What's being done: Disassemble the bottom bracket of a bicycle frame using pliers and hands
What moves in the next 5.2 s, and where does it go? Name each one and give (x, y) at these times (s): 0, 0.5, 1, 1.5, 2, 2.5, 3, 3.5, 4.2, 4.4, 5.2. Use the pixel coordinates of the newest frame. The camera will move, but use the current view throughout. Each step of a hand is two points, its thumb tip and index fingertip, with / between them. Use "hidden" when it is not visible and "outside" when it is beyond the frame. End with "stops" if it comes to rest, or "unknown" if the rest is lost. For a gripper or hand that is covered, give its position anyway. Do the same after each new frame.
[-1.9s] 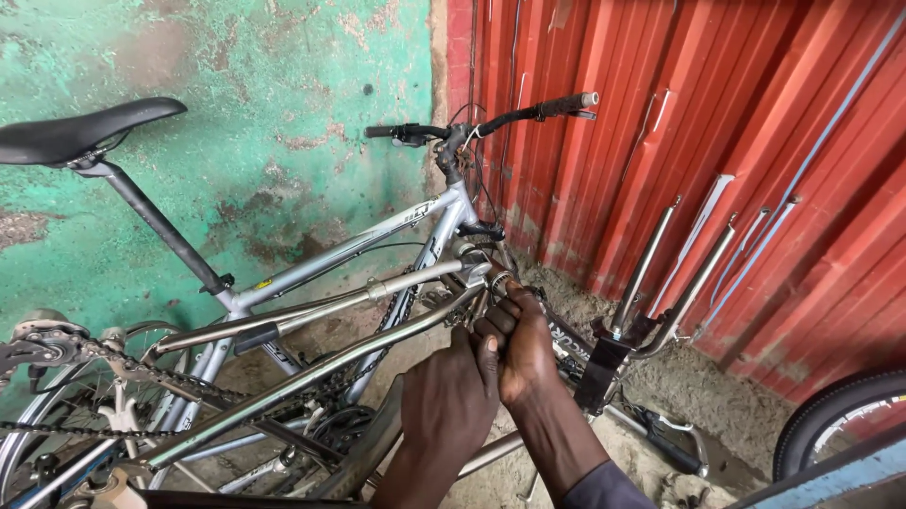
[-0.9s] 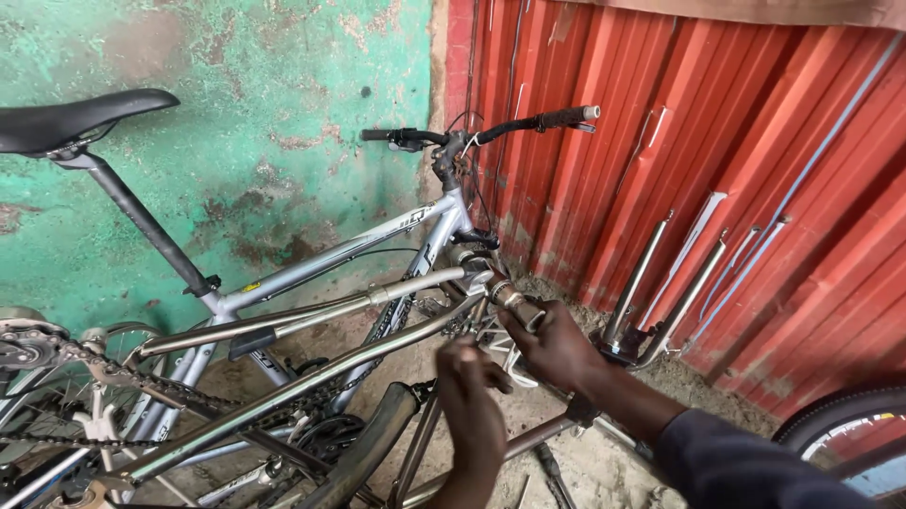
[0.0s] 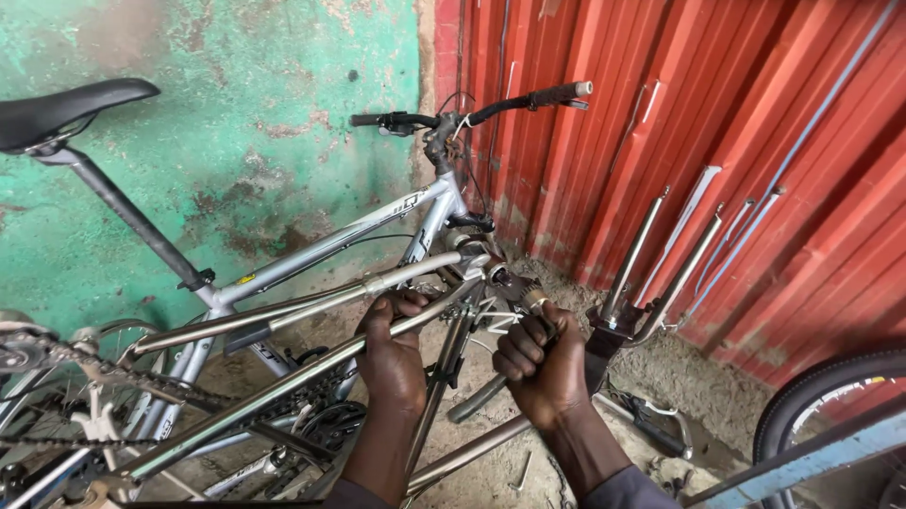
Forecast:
metal bottom bracket wrench with splined socket: (518, 359) (485, 351) (471, 334) (472, 347) (482, 354) (481, 344) (485, 342) (513, 336) (552, 331) (514, 352) (485, 345)
left hand: (385, 312)/(406, 321) (397, 305)/(409, 335) (397, 306)/(405, 336) (393, 303)/(398, 337) (395, 304)/(402, 337) (395, 304)/(400, 337) (401, 305)/(401, 339) (396, 305)/(403, 338) (397, 307)/(404, 337) (398, 307)/(407, 335) (409, 312)/(460, 358)
right hand: (552, 306)/(556, 342) (526, 281)/(536, 316) (524, 276)/(533, 304) (522, 270)/(525, 299) (525, 273)/(528, 315) (512, 280)/(503, 288) (515, 276)/(515, 284) (500, 287)/(522, 307) (517, 320)/(541, 324) (534, 296)/(539, 319) (527, 278)/(532, 304)

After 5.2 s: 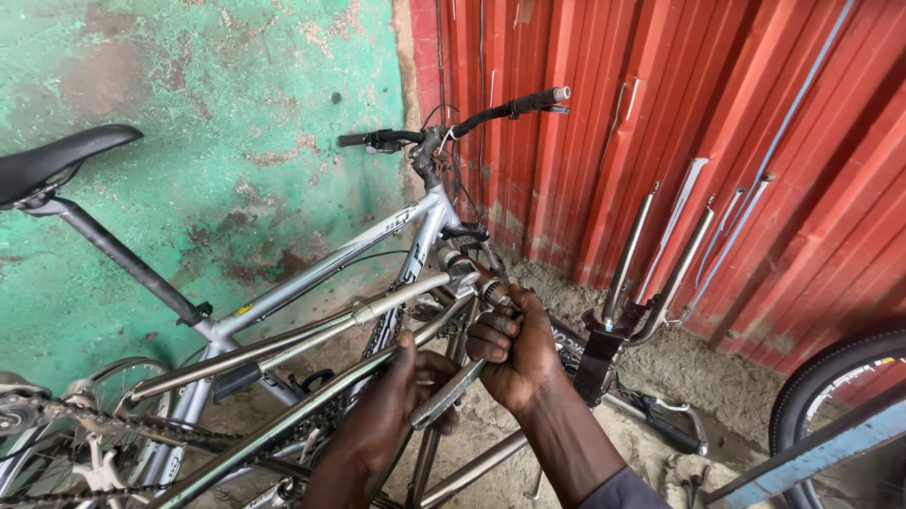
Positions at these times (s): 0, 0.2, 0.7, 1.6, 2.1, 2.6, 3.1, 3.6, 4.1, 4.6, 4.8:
metal bottom bracket wrench with splined socket: (478, 359) (478, 359) (481, 344) (492, 347) (521, 311) (554, 295) (530, 338) (496, 354) (478, 339) (479, 325) (476, 324)
left hand: (396, 333)/(454, 375) (449, 362)/(467, 403) (460, 376)/(452, 400) (478, 384)/(468, 410) (596, 359)/(590, 352) (631, 250)/(653, 246) (573, 388)/(569, 387) (481, 400)/(466, 397) (475, 373)/(453, 386) (463, 357)/(448, 377) (458, 356)/(449, 370)
right hand: (515, 287)/(522, 314) (514, 285)/(511, 298) (509, 284)/(518, 314) (502, 292)/(489, 293) (495, 320)/(507, 294) (519, 318)/(527, 311) (518, 294)/(524, 337) (526, 295)/(524, 324) (517, 273)/(522, 312) stops

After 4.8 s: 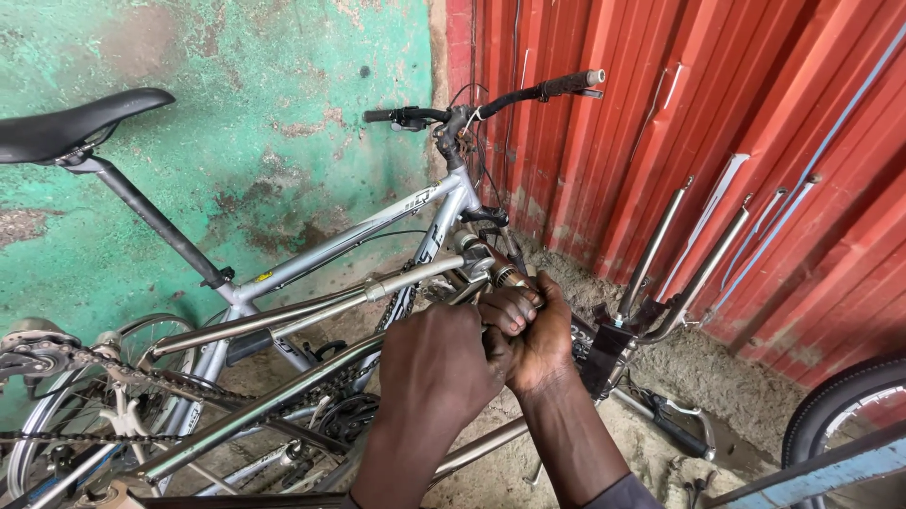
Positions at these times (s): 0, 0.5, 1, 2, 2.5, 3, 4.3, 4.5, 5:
metal bottom bracket wrench with splined socket: (498, 314) (500, 313) (500, 325) (503, 322) (548, 298) (596, 274) (477, 348) (477, 338) (477, 347)
left hand: (478, 345)/(468, 359) (481, 353)/(468, 365) (481, 353)/(459, 365) (494, 353)/(464, 373) (629, 391)/(626, 379) (678, 443)/(683, 440) (331, 313)/(342, 360) stops
right hand: (541, 267)/(545, 302) (538, 267)/(544, 300) (539, 268)/(547, 305) (536, 267)/(543, 301) (505, 291)/(539, 300) (557, 303)/(578, 307) (519, 272)/(538, 304) (525, 270)/(537, 299) (512, 266)/(531, 300)

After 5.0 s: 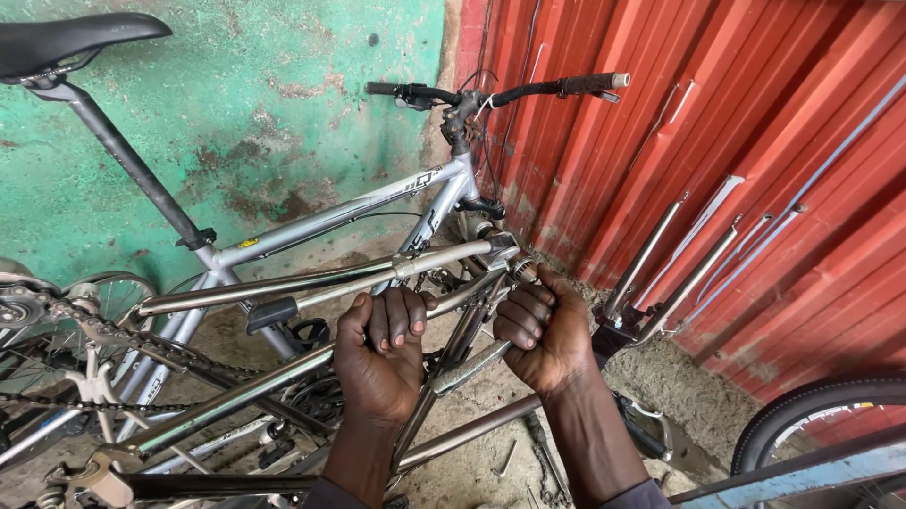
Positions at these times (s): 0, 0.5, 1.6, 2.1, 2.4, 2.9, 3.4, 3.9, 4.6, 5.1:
metal bottom bracket wrench with splined socket: (500, 346) (562, 301) (500, 343) (540, 324) (580, 293) (554, 345) (534, 341) (512, 337) (505, 338) (511, 333)
left hand: (362, 297)/(369, 347) (364, 299)/(369, 352) (366, 299)/(374, 347) (366, 298)/(371, 354) (369, 296)/(375, 355) (364, 295)/(373, 349) (391, 289)/(397, 339) (383, 297)/(387, 347) (375, 299)/(384, 346) (408, 297)/(418, 341)
right hand: (542, 267)/(561, 304) (563, 328)/(557, 289) (547, 273)/(566, 307) (532, 278)/(548, 310) (573, 322)/(587, 320) (569, 276)/(558, 330) (572, 272)/(566, 300) (563, 277)/(574, 307) (558, 272)/(571, 302) (557, 271)/(571, 299)

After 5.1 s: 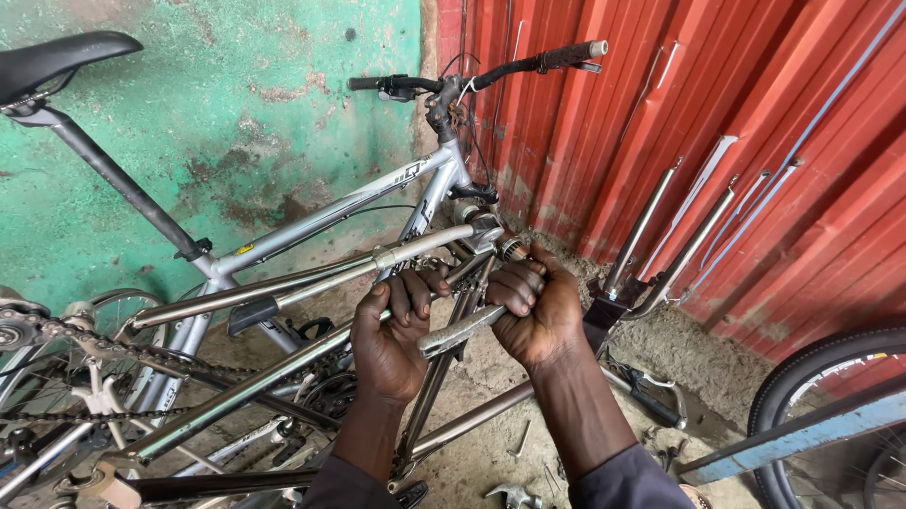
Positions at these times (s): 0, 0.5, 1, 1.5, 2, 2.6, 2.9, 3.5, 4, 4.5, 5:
metal bottom bracket wrench with splined socket: (495, 311) (551, 288) (575, 291) (516, 336) (499, 322) (495, 323) (494, 320) (615, 255) (522, 326) (500, 327) (506, 325)
right hand: (535, 246)/(550, 271) (517, 288)/(555, 269) (547, 289)/(567, 319) (545, 258)/(555, 292) (541, 248)/(550, 275) (540, 247)/(548, 271) (532, 246)/(542, 270) (579, 299)/(603, 295) (540, 254)/(542, 291) (537, 251)/(544, 276) (528, 253)/(534, 281)

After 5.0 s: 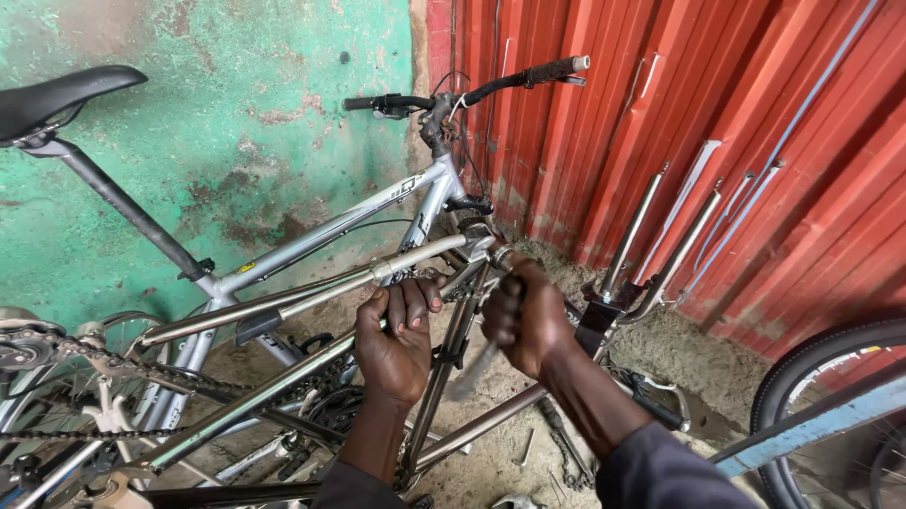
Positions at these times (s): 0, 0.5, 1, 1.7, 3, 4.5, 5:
metal bottom bracket wrench with splined socket: (500, 331) (588, 286) (521, 335) (505, 333) stops
right hand: (519, 259)/(525, 287) (548, 310)/(575, 311) (548, 268)/(533, 291) (529, 258)/(540, 277) (530, 261)/(538, 281) (530, 257)/(515, 272) (527, 258)/(504, 272)

